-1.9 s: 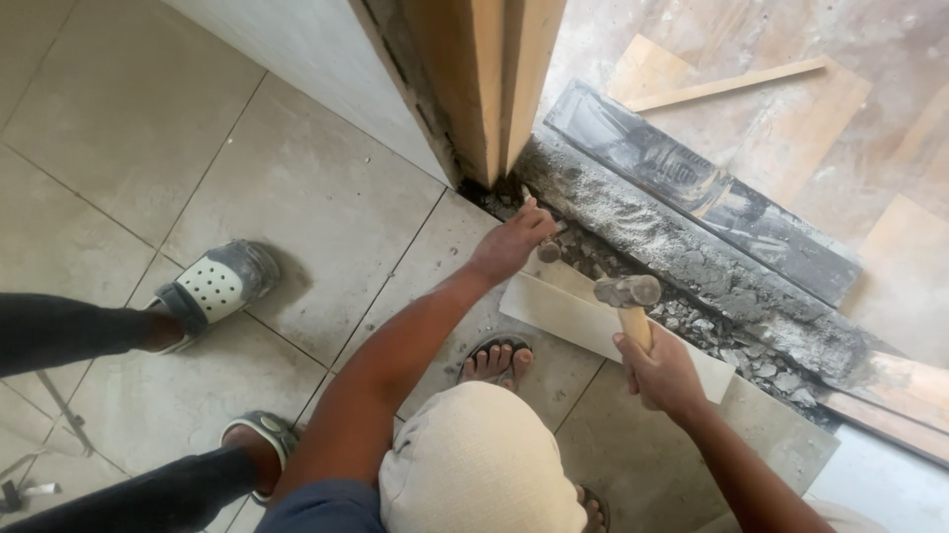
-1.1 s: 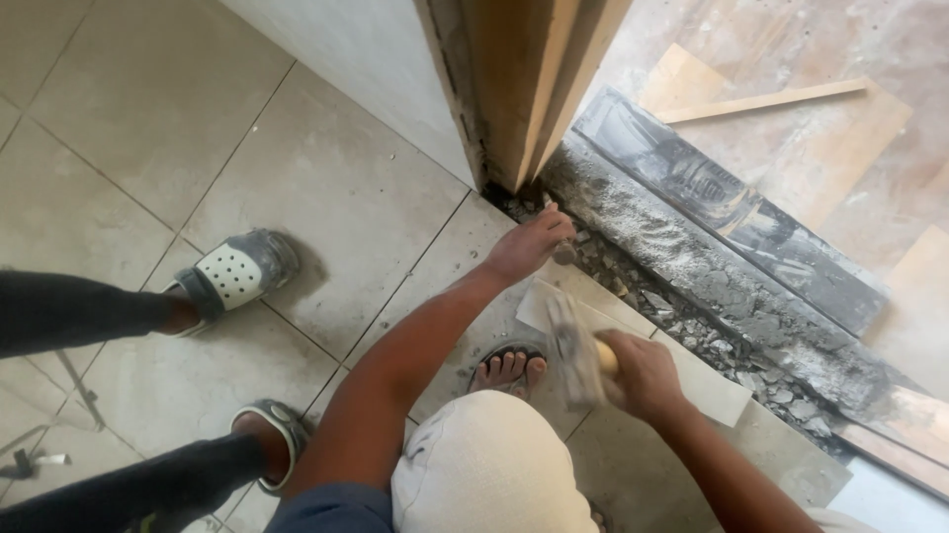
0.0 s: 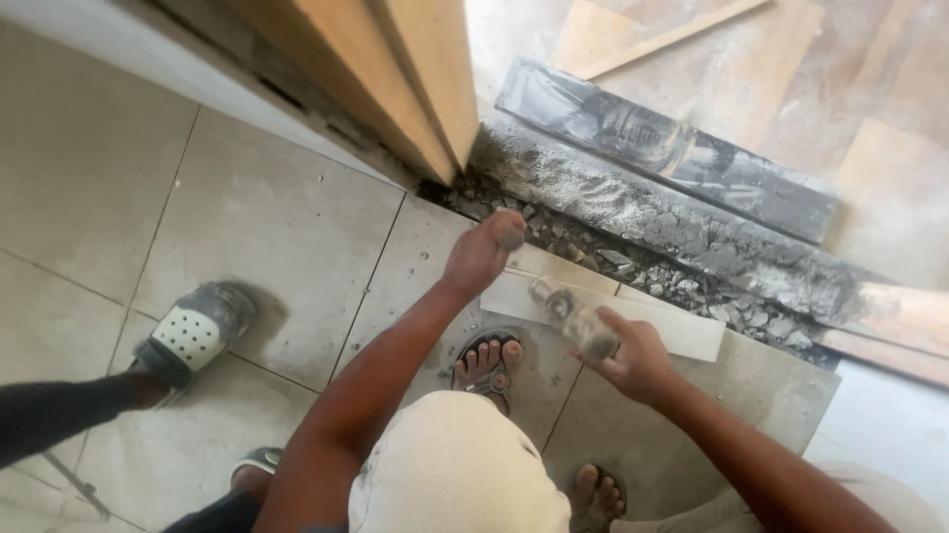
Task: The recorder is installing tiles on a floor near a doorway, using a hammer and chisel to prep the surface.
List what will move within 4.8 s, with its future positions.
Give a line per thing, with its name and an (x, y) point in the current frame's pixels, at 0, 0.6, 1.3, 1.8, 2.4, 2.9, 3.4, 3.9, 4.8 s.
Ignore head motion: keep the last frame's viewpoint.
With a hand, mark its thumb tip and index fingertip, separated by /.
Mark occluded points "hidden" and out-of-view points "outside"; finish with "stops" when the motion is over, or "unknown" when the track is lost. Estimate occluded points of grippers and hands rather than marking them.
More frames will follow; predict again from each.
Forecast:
wooden-handled club hammer: (581, 326) (640, 261) (709, 112) (637, 88) (639, 83) (604, 172) (684, 172) (655, 102) (717, 238)
steel chisel: (504, 234) (531, 151) (530, 146) (529, 148) (519, 152) (500, 176) (533, 167) (539, 161) (489, 183)
left hand: (514, 234)/(519, 231) (551, 164)/(544, 157) (546, 166)/(537, 151) (542, 167)/(528, 156) (531, 168)/(524, 160) (518, 186)/(515, 176) (546, 181)/(542, 163) (548, 178)/(541, 162) (510, 193)/(510, 176)
right hand: (577, 353)/(586, 328) (627, 289)/(626, 283) (676, 165)/(662, 120) (626, 123)/(610, 134) (619, 145)/(607, 132) (589, 214)/(586, 225) (646, 238)/(624, 234) (643, 162)/(624, 170) (642, 302)/(633, 260)

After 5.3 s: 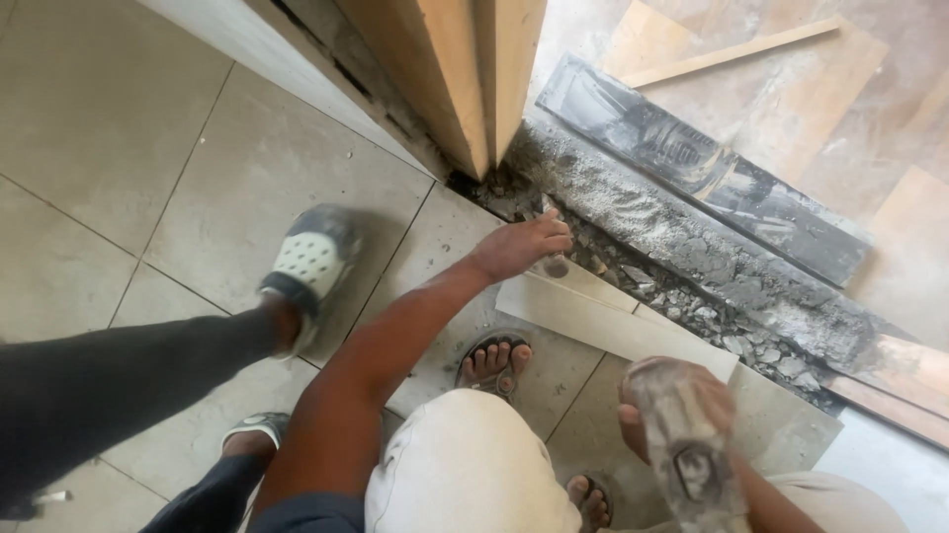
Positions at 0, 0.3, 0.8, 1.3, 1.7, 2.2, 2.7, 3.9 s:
wooden-handled club hammer: (685, 444) (572, 329) (573, 319) (593, 330) (603, 396) (630, 401) (643, 416) (646, 419)
steel chisel: (553, 243) (550, 242) (542, 235) (537, 226) (671, 246) (930, 334) (914, 333) (864, 341)
left hand: (547, 248)/(564, 246) (550, 250)/(564, 247) (546, 228)/(556, 233) (542, 227)/(554, 218) (702, 242)/(692, 229) (925, 358)/(935, 344) (904, 351)/(910, 354) (856, 362)/(862, 359)
right hand: (613, 350)/(614, 334) (578, 354)/(588, 327) (568, 341)/(573, 319) (583, 362)/(595, 361) (618, 434)/(634, 422) (623, 443)/(636, 438) (636, 458)/(649, 455) (634, 456)/(646, 463)

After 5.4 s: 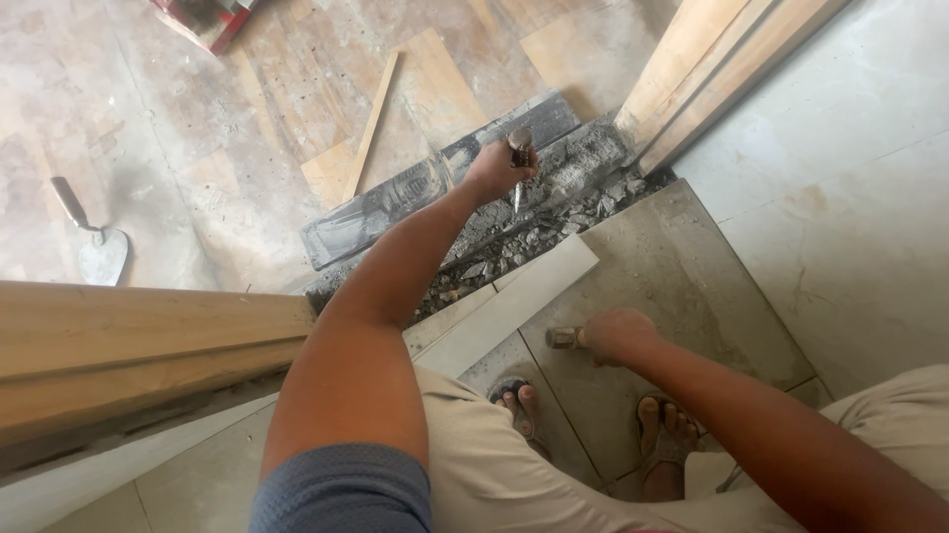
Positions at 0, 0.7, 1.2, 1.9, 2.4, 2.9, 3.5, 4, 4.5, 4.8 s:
wooden-handled club hammer: (574, 338) (597, 82) (579, 92) (646, 131) (637, 111) (597, 151) (589, 173) (582, 193) (610, 156) (630, 159)
steel chisel: (519, 166) (526, 169) (524, 176) (525, 176) (526, 187) (528, 189) (524, 195) (513, 198) (544, 176) (539, 191)
left hand: (533, 170)/(531, 164) (536, 187)/(523, 178) (537, 192)/(535, 178) (532, 192)/(531, 179) (534, 198)/(539, 181) (540, 202)/(542, 187) (536, 206)/(538, 191) (525, 214)/(524, 207) (553, 191)/(547, 185) (548, 204)/(545, 197)
right hand: (599, 366)/(602, 345) (570, 127)/(581, 107) (555, 143)/(569, 120) (592, 152)/(590, 169) (594, 150)/(597, 140) (574, 191)/(577, 194) (567, 200)/(573, 199) (564, 220)/(568, 220) (583, 186)/(590, 188) (595, 186)/(599, 188)

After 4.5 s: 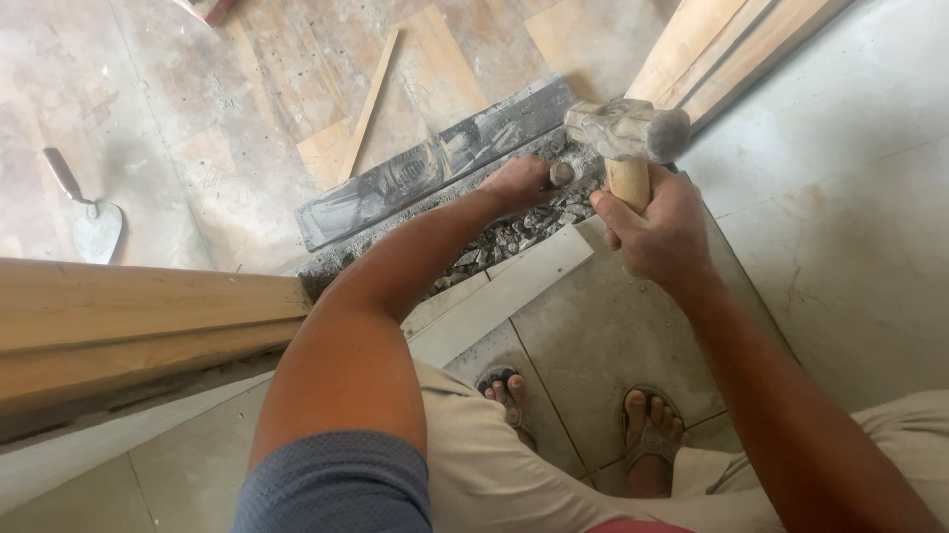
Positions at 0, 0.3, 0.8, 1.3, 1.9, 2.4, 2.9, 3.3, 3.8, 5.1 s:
wooden-handled club hammer: (627, 163) (648, 167) (695, 178) (630, 196) (663, 159) (623, 209) (730, 203) (734, 172) (687, 188) (685, 187)
steel chisel: (553, 178) (548, 193) (560, 167) (566, 180) (561, 180) (568, 186) (580, 187) (578, 185) (575, 190) (561, 176)
left hand: (562, 193)/(556, 186) (556, 206)/(554, 198) (567, 186)/(560, 180) (571, 190)/(570, 185) (567, 194)/(563, 188) (574, 199)/(586, 199) (578, 194)/(584, 191) (573, 198)/(595, 187) (571, 200)/(597, 187) (564, 191)/(565, 182)
right hand: (598, 194)/(605, 196) (611, 194)/(615, 196) (641, 199)/(647, 192) (610, 201)/(612, 207) (620, 189)/(626, 192) (597, 232)/(603, 245) (666, 193)/(658, 205) (671, 192)/(665, 199) (646, 210)/(639, 216) (626, 203)/(624, 210)

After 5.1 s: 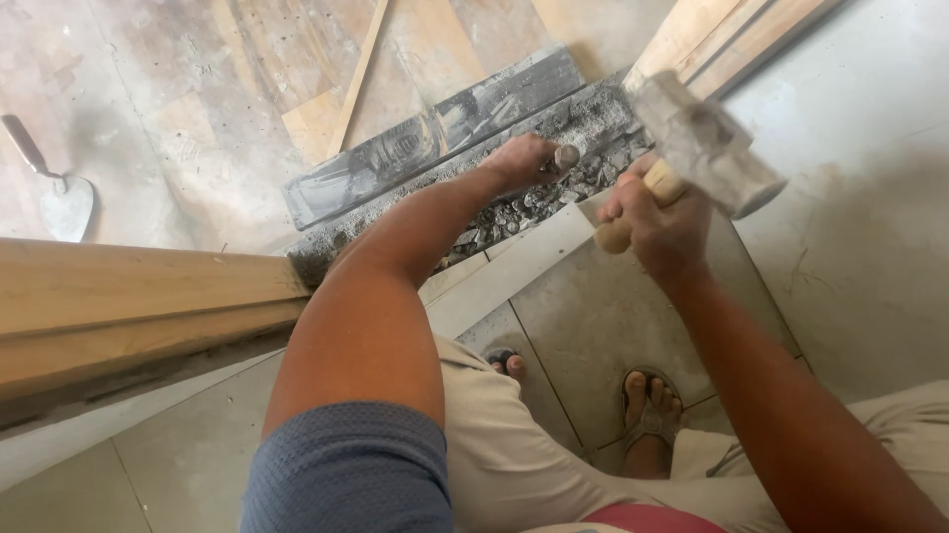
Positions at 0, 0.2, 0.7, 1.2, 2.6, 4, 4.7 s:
wooden-handled club hammer: (682, 167) (604, 206) (620, 151) (637, 107) (554, 99) (562, 120) (642, 79)
steel chisel: (556, 160) (538, 162) (502, 144) (503, 149) (508, 142) (513, 149) (518, 158)
left hand: (559, 176)/(561, 166) (549, 178)/(542, 167) (515, 155)/(512, 153) (516, 160)/(510, 160) (516, 162)/(511, 156) (517, 172)/(515, 164) (517, 176)/(519, 170)
right hand: (625, 183)/(622, 190) (587, 230)/(596, 247) (593, 175)/(595, 181) (601, 135)/(601, 141) (533, 123)/(530, 125) (550, 159)/(546, 172) (607, 115)/(591, 144)

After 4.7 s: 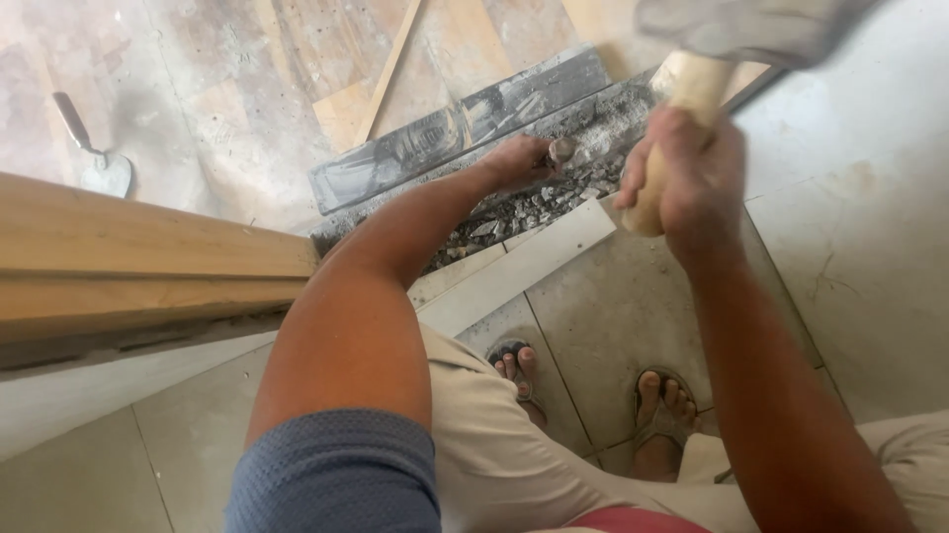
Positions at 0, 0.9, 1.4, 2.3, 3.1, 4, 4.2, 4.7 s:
wooden-handled club hammer: (704, 77) (602, 187) (618, 188) (701, 127) (644, 195) (720, 121) (698, 193) (703, 172)
steel chisel: (553, 154) (550, 170) (552, 166) (555, 167) (552, 171) stops
left hand: (551, 173)/(553, 166) (556, 185)/(565, 174) (553, 180)/(565, 166) (552, 182)/(564, 171) (553, 185)/(560, 179) (549, 191)/(561, 181) stops
right hand: (663, 115)/(641, 145) (580, 203)/(578, 225) (588, 204)/(585, 227) (642, 169)/(631, 199) (590, 205)/(593, 221) (656, 163)/(648, 176) (621, 193)/(616, 210) (618, 184)/(613, 195)

